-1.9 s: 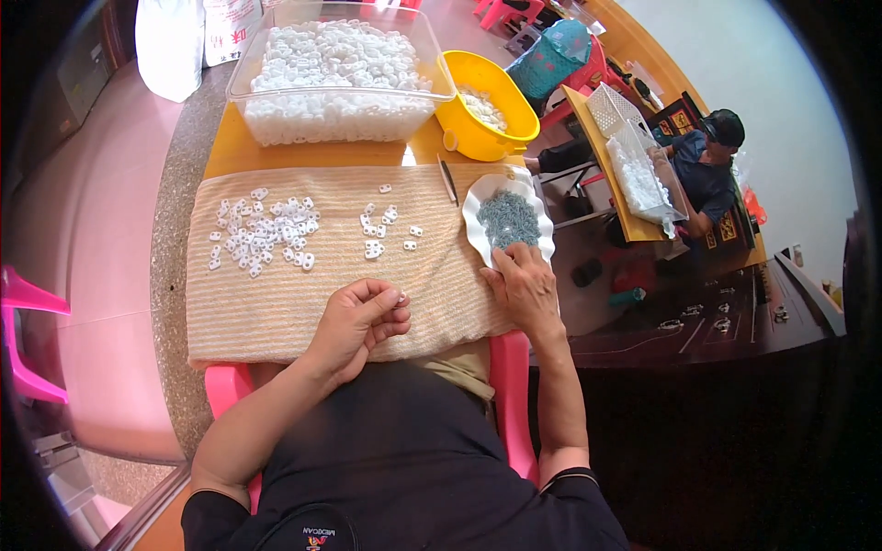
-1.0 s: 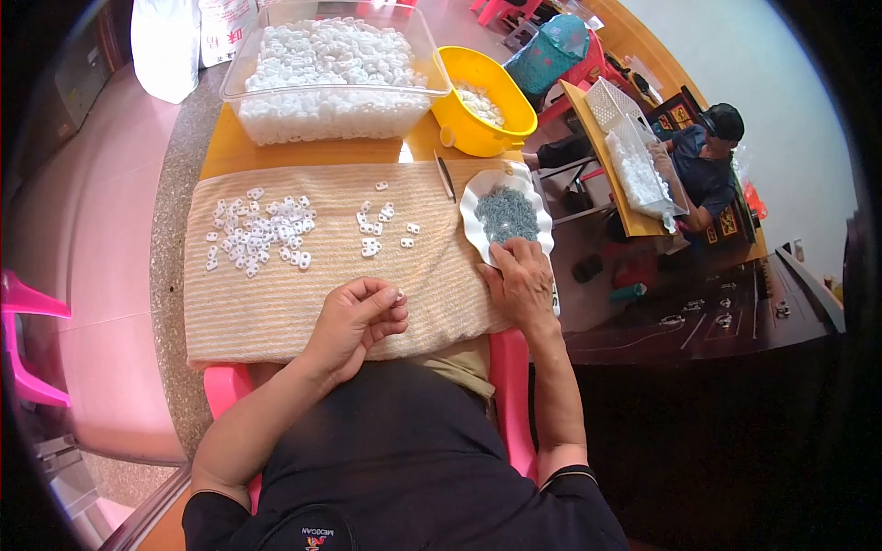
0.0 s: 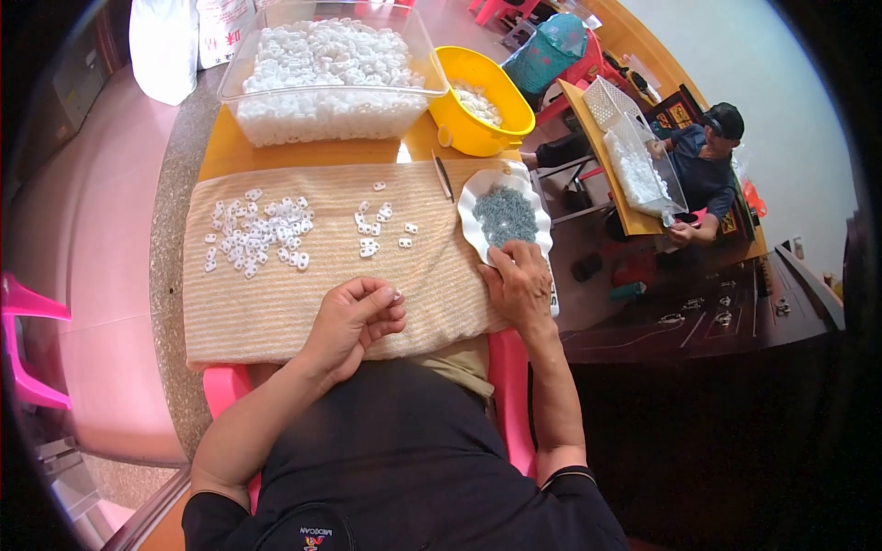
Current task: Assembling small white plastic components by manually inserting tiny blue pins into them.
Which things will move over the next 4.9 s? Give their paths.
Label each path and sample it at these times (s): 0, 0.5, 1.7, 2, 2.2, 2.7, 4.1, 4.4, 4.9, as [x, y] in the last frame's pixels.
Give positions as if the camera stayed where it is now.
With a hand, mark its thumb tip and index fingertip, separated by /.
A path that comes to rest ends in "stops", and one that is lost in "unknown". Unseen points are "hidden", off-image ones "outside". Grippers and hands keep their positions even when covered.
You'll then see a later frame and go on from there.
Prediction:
small white plastic base piece: [397, 296] [398, 296] hidden hidden hidden [413, 309] hidden hidden [410, 303]
left hand: [387, 288]/[390, 292] [388, 289]/[391, 292] [411, 309]/[417, 321] [409, 305]/[414, 318] [408, 304]/[414, 316] [406, 300]/[414, 315] stops
right hand: [489, 268]/[496, 254] [490, 266]/[493, 262] [425, 315]/[427, 310] [422, 311]/[423, 309] [421, 308]/[422, 308] [419, 309]/[423, 307] [422, 316]/[425, 308] [479, 270]/[485, 262] [420, 313]/[419, 296]

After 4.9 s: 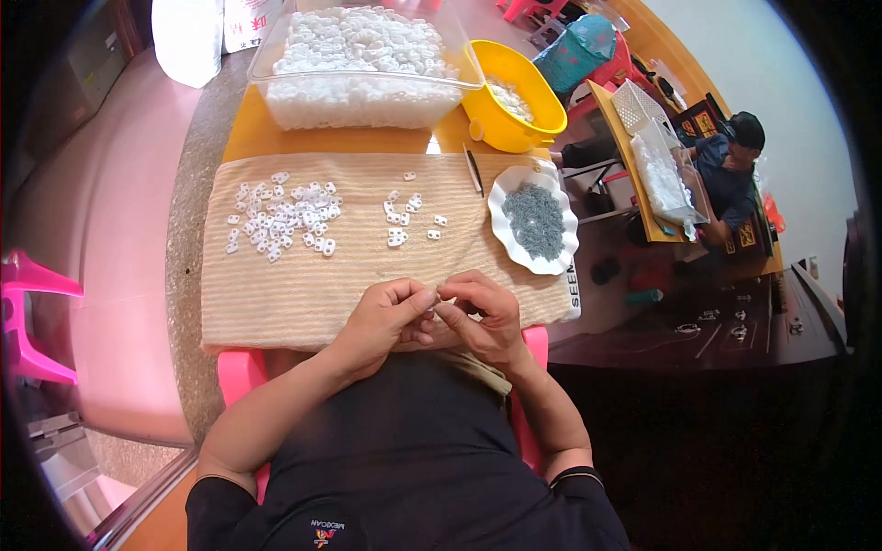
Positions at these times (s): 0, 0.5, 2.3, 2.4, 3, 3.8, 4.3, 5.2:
small white plastic base piece: [436, 296] [429, 300] [446, 313] [452, 328] [461, 383] [460, 379] [458, 342] [434, 300]
left hand: [429, 290]/[434, 305] [422, 286]/[433, 293] [422, 292]/[425, 280] [432, 310]/[437, 299] [457, 385]/[468, 378] [457, 385]/[469, 378] [453, 344]/[461, 336] [428, 302]/[433, 293]
right hand: [445, 307]/[445, 290] [449, 294]/[448, 292] [458, 285]/[456, 285] [459, 285]/[457, 285] [424, 278]/[424, 271] [405, 285]/[397, 273] [448, 248]/[448, 242] [444, 300]/[441, 296]

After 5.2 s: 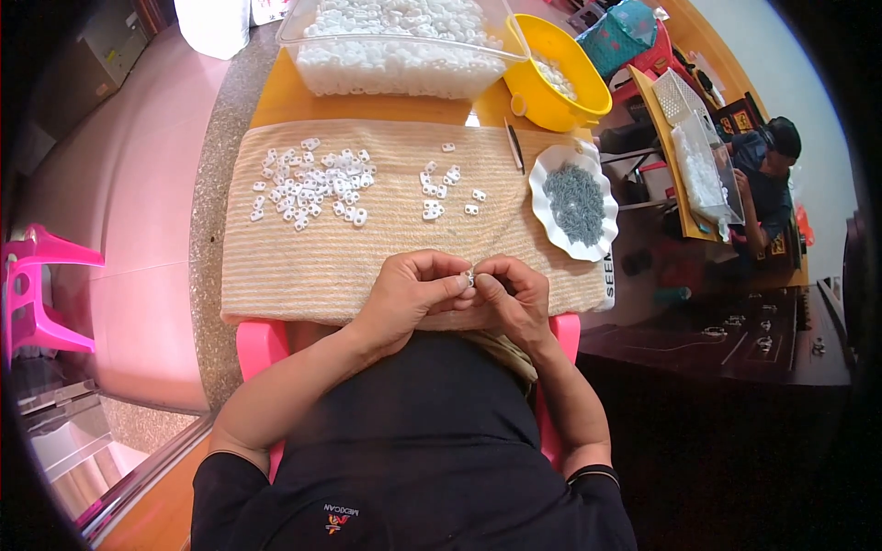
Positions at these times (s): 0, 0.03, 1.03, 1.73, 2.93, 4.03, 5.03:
small white plastic base piece: [469, 278] [469, 278] [469, 281] [467, 278] [465, 274] [415, 222] hidden
left hand: [463, 280]/[469, 271] [463, 279]/[468, 271] [463, 281]/[469, 273] [463, 281]/[468, 273] [460, 274]/[464, 267] [408, 223]/[410, 214] unknown
right hand: [479, 279]/[476, 275] [480, 279]/[476, 275] [478, 281]/[474, 283] [474, 279]/[471, 286] [487, 273]/[478, 273] [445, 213]/[446, 207] [466, 180]/[469, 172]

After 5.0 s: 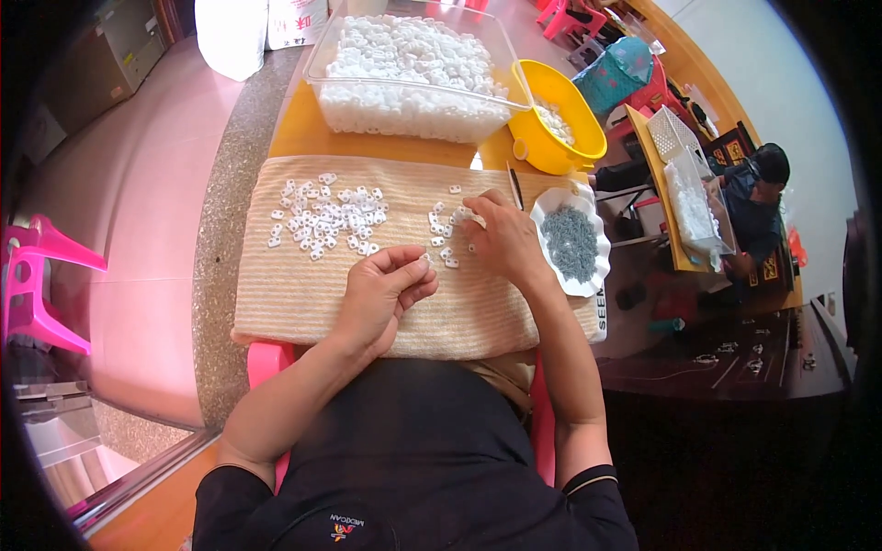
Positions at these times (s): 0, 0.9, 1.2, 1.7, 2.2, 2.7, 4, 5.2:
handful of white plastic pieces: hidden hidden hidden hidden [428, 75] [443, 70] [456, 204] [467, 212]
right hand: [471, 220]/[473, 212] [519, 131]/[522, 124] [484, 78]/[488, 67] [420, 93]/[408, 59] [431, 82]/[425, 72] [444, 73]/[448, 69] [468, 209]/[465, 195] [499, 240]/[502, 226]

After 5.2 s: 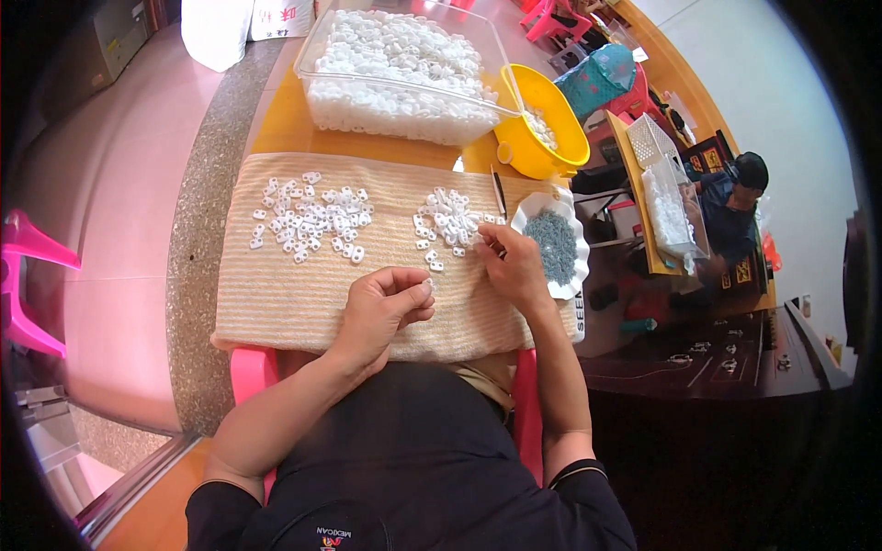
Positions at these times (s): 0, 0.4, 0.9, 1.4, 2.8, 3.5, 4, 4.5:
white two-hole plastic cap: hidden [475, 246] [462, 270] [455, 270] [461, 273] [461, 277] [452, 284] [449, 287]
right hand: [482, 244]/[485, 230] [478, 252]/[478, 241] [462, 280]/[460, 262] [462, 279]/[459, 266] [469, 277]/[470, 267] [463, 290]/[461, 268] [455, 294]/[448, 270] [454, 299]/[447, 274]

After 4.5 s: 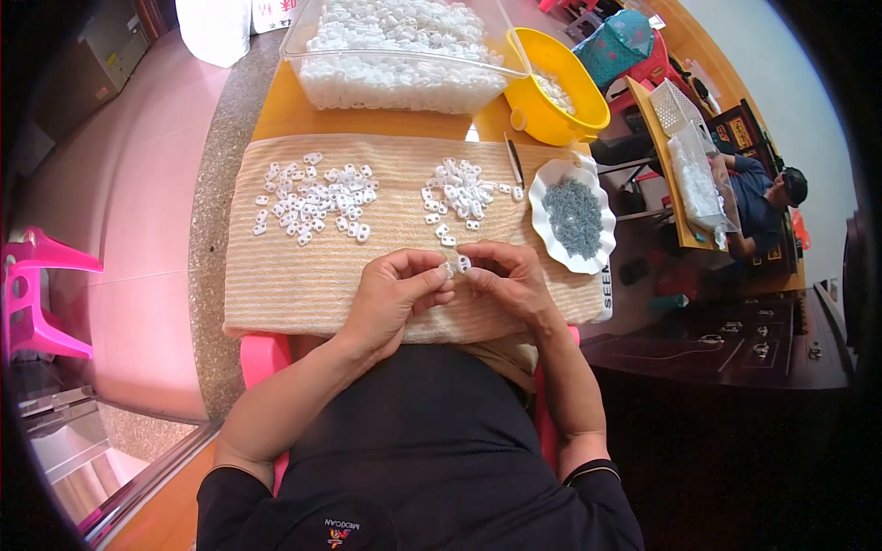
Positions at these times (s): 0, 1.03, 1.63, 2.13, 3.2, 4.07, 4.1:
left hand: [442, 269]/[442, 263] [443, 271]/[445, 266] [445, 273]/[448, 266] [447, 273]/[450, 267] [452, 281]/[455, 273] [457, 279]/[451, 280] [456, 280]/[450, 280]
right hand: [468, 275]/[460, 250] [467, 277]/[458, 254] [464, 282]/[453, 258] [464, 281]/[452, 259] [471, 286]/[459, 264] [463, 290]/[454, 271] [463, 291]/[453, 270]

